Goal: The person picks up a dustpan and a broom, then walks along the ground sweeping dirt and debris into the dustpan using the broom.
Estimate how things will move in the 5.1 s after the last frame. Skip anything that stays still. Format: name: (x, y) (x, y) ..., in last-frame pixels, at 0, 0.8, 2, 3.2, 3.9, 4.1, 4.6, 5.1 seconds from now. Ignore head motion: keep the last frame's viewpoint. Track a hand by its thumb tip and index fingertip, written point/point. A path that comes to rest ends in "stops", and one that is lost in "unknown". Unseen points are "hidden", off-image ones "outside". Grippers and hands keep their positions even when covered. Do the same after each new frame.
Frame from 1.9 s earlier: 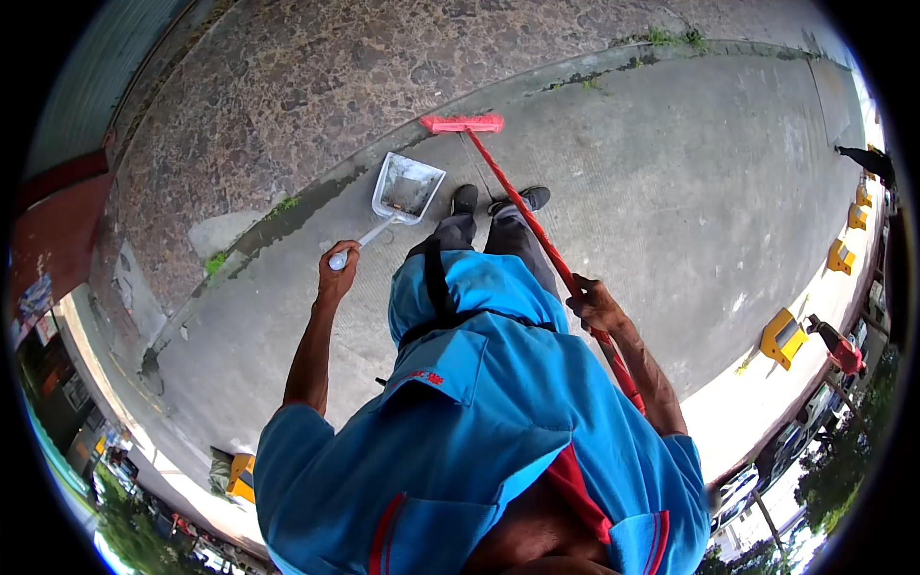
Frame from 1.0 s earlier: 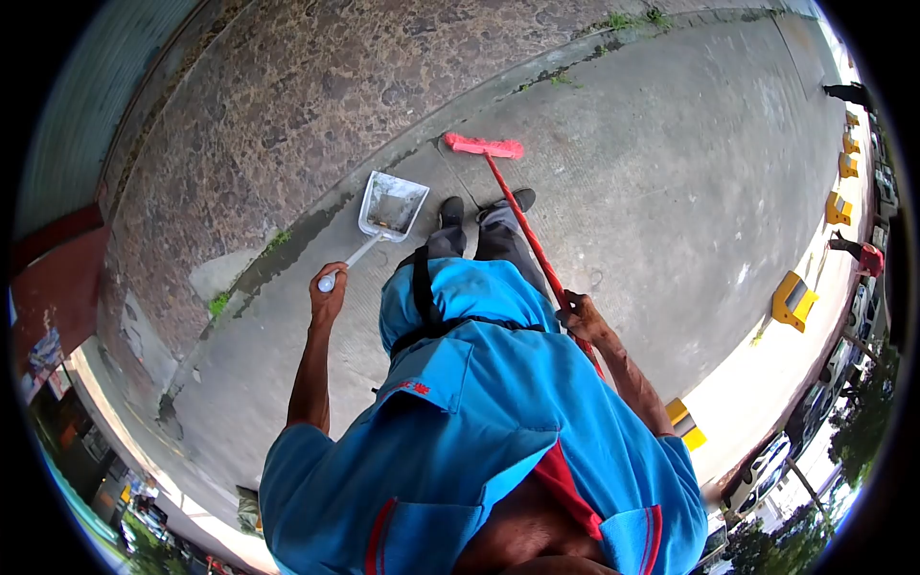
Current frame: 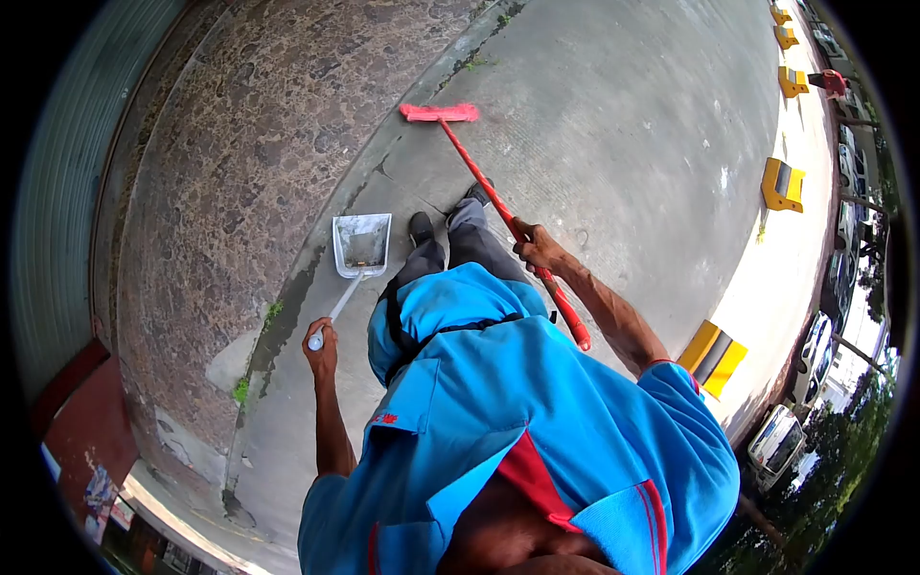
white long-handled dustpan: (361, 249) (373, 220) (408, 178) (448, 126) (488, 82) (492, 79) (502, 59) (491, 54)
red broom: (496, 200) (531, 178) (501, 194) (551, 193) (574, 132) (579, 151) (593, 94) (598, 101)
left hand: (327, 325)/(329, 320) (333, 299)/(335, 294) (361, 222)/(362, 220) (393, 138)/(391, 141) (441, 81)/(437, 84) (441, 70)/(438, 74) (444, 56)/(442, 62) (450, 72)/(447, 74)
right hand: (520, 249)/(512, 222) (550, 231)/(546, 199) (527, 246)/(517, 216) (588, 255)/(576, 227) (600, 186)/(590, 166) (616, 209)/(602, 183) (611, 141)/(601, 123) (639, 158)/(624, 136)

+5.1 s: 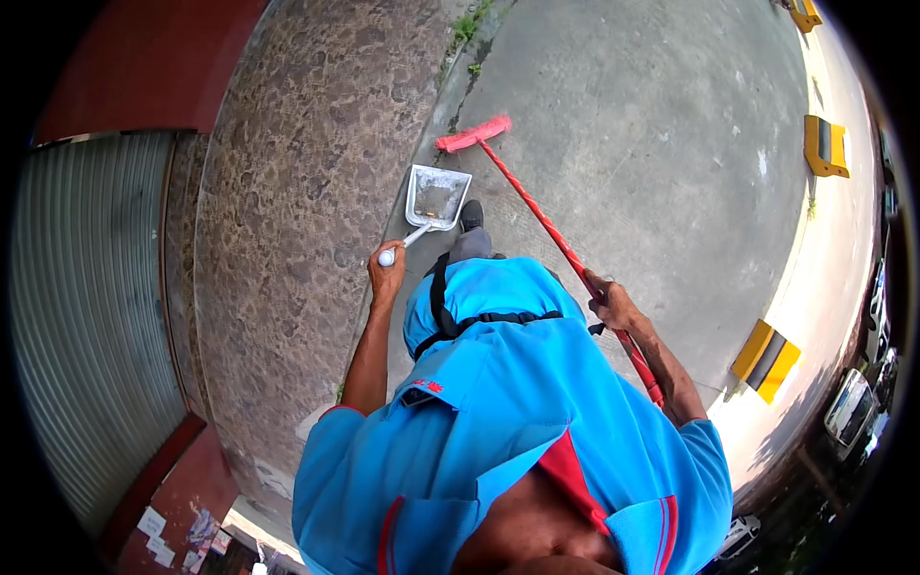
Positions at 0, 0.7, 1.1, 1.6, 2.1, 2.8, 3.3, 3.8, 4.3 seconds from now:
white long-handled dustpan: (436, 201) (426, 197) (423, 200) (420, 200) (419, 196) (428, 176) (437, 164) (451, 154) (479, 143)
red broom: (555, 234) (553, 209) (543, 206) (553, 192) (539, 221) (540, 225) (539, 220) (544, 213) (564, 215)
left hand: (398, 248)/(399, 245) (400, 259)/(399, 255) (405, 260)/(403, 254) (403, 260)/(401, 255) (405, 246)/(405, 244) (418, 198)/(417, 200) (435, 179)/(433, 180) (456, 175)/(455, 176) (491, 181)/(489, 178)
right hand: (599, 304)/(586, 271) (616, 272)/(594, 238) (598, 260)/(576, 231) (603, 258)/(586, 224) (603, 287)/(581, 253) (594, 285)/(575, 254) (594, 284)/(573, 254) (601, 289)/(588, 256) (612, 311)/(609, 277)

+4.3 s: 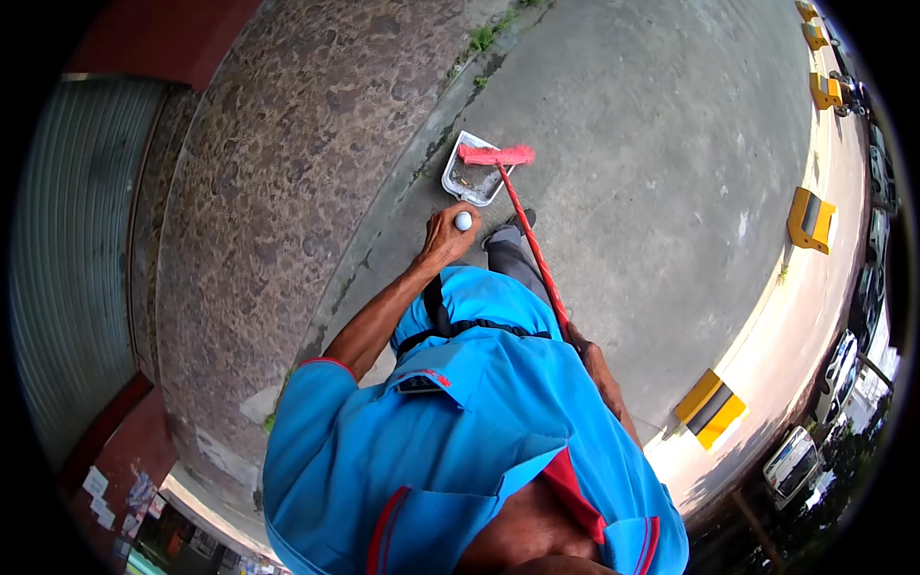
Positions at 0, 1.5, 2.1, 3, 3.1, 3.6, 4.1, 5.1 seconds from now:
white long-handled dustpan: (473, 177) (512, 138) (516, 143) (518, 120) (518, 113) (511, 105) (516, 102) (523, 100)
red broom: (539, 257) (608, 202) (605, 222) (620, 171) (633, 152) (617, 124) (648, 87) (636, 105)
left hand: (477, 218)/(475, 214) (482, 142)/(481, 142) (473, 139)/(470, 140) (469, 148)/(469, 147) (471, 148)/(471, 147) (469, 156)/(470, 153) (478, 157)/(478, 152) (478, 146)/(478, 144)
right hand: (567, 358)/(570, 324) (627, 263)/(621, 233) (640, 279)/(626, 249) (668, 225)/(647, 197) (684, 212)/(661, 182) (659, 169)/(640, 146) (681, 133)/(662, 109) (673, 157)/(655, 130)

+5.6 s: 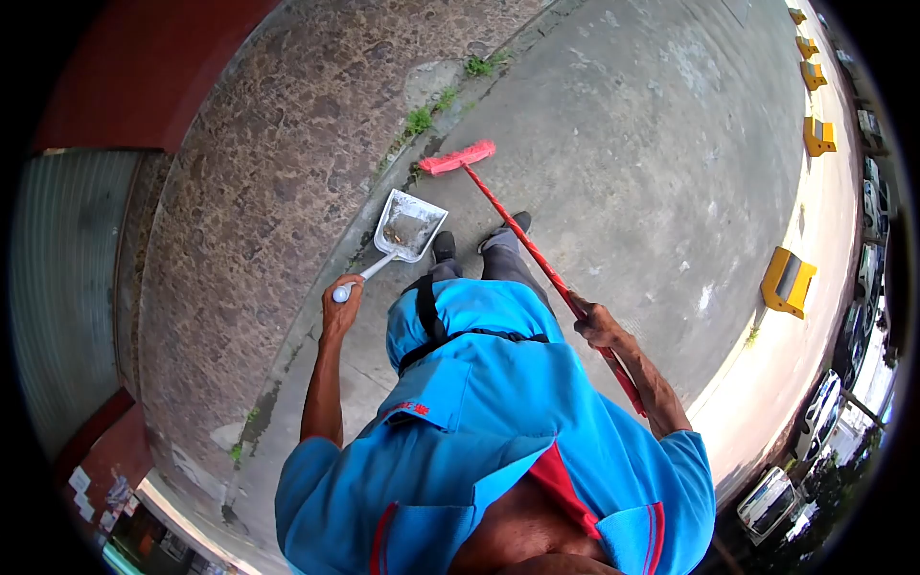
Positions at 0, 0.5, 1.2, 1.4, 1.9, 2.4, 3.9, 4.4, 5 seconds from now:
white long-handled dustpan: (405, 230) (443, 177) (462, 145) (465, 141) (474, 141) (471, 153) stops
red broom: (540, 259) (571, 227) (552, 188) (572, 201) (559, 172) (570, 168) (565, 179) (578, 189) (589, 210)
left hand: (359, 283)/(361, 280) (395, 213)/(397, 212) (427, 167)/(427, 167) (444, 159)/(442, 161) (456, 183)/(456, 183) (443, 188)/(442, 187) (442, 172)/(443, 172) (441, 170)/(442, 172) (449, 175)/(451, 176)
right hand: (588, 329)/(571, 293) (596, 294)/(592, 261) (587, 245)/(573, 212) (620, 256)/(601, 225) (595, 234)/(582, 204) (610, 228)/(592, 195) (609, 231)/(590, 203) (625, 244)/(604, 212) (642, 270)/(626, 240)

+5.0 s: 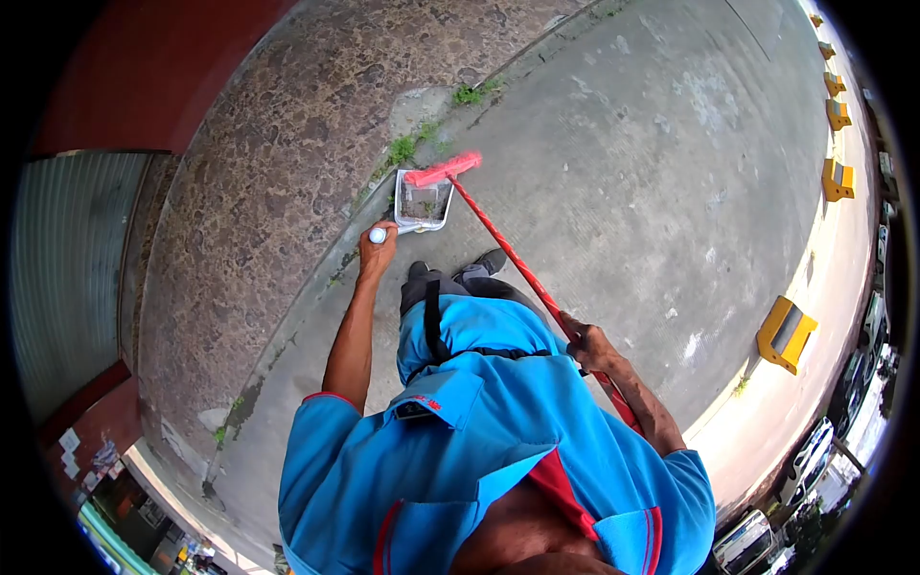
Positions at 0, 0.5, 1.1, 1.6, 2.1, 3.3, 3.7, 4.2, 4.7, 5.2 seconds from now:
white long-handled dustpan: (421, 204) (435, 200) (441, 201) (438, 200) (472, 160) (474, 116) stops
red broom: (528, 275) (546, 238) (560, 234) (533, 275) (596, 221) (575, 143) (579, 177) (573, 159) (577, 156) (575, 179)
left hand: (392, 228)/(395, 229) (405, 222)/(406, 220) (401, 218)/(404, 219) (390, 219)/(394, 218) (423, 186)/(425, 183) (453, 138)/(450, 141) (464, 149)/(460, 149) (455, 143)/(453, 144) (451, 148)/(450, 149) (451, 149)/(448, 151)
right hand: (574, 344)/(564, 310) (567, 300)/(561, 267) (576, 299)/(571, 265) (576, 343)/(563, 311) (609, 295)/(609, 263) (593, 195)/(587, 168) (632, 237)/(612, 209) (597, 214)/(588, 184) (609, 216)/(595, 185) (612, 239)/(595, 204)

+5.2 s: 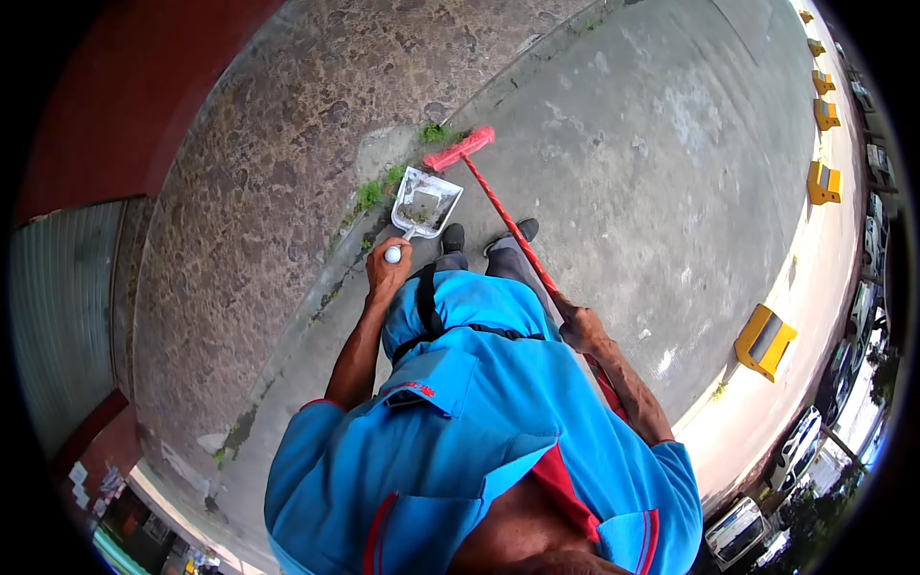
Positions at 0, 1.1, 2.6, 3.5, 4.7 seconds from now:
white long-handled dustpan: (424, 206) (421, 211) (414, 214) (415, 212) (493, 170)
red broom: (535, 262) (517, 258) (543, 278) (546, 258) (584, 249)
left hand: (408, 244)/(406, 243) (407, 239)/(405, 238) (383, 253)/(383, 249) (386, 255)/(386, 251) (461, 188)/(459, 189)
right hand: (567, 323)/(554, 287) (561, 324)/(547, 288) (586, 348)/(572, 312) (573, 322)/(564, 284) (591, 320)/(596, 290)

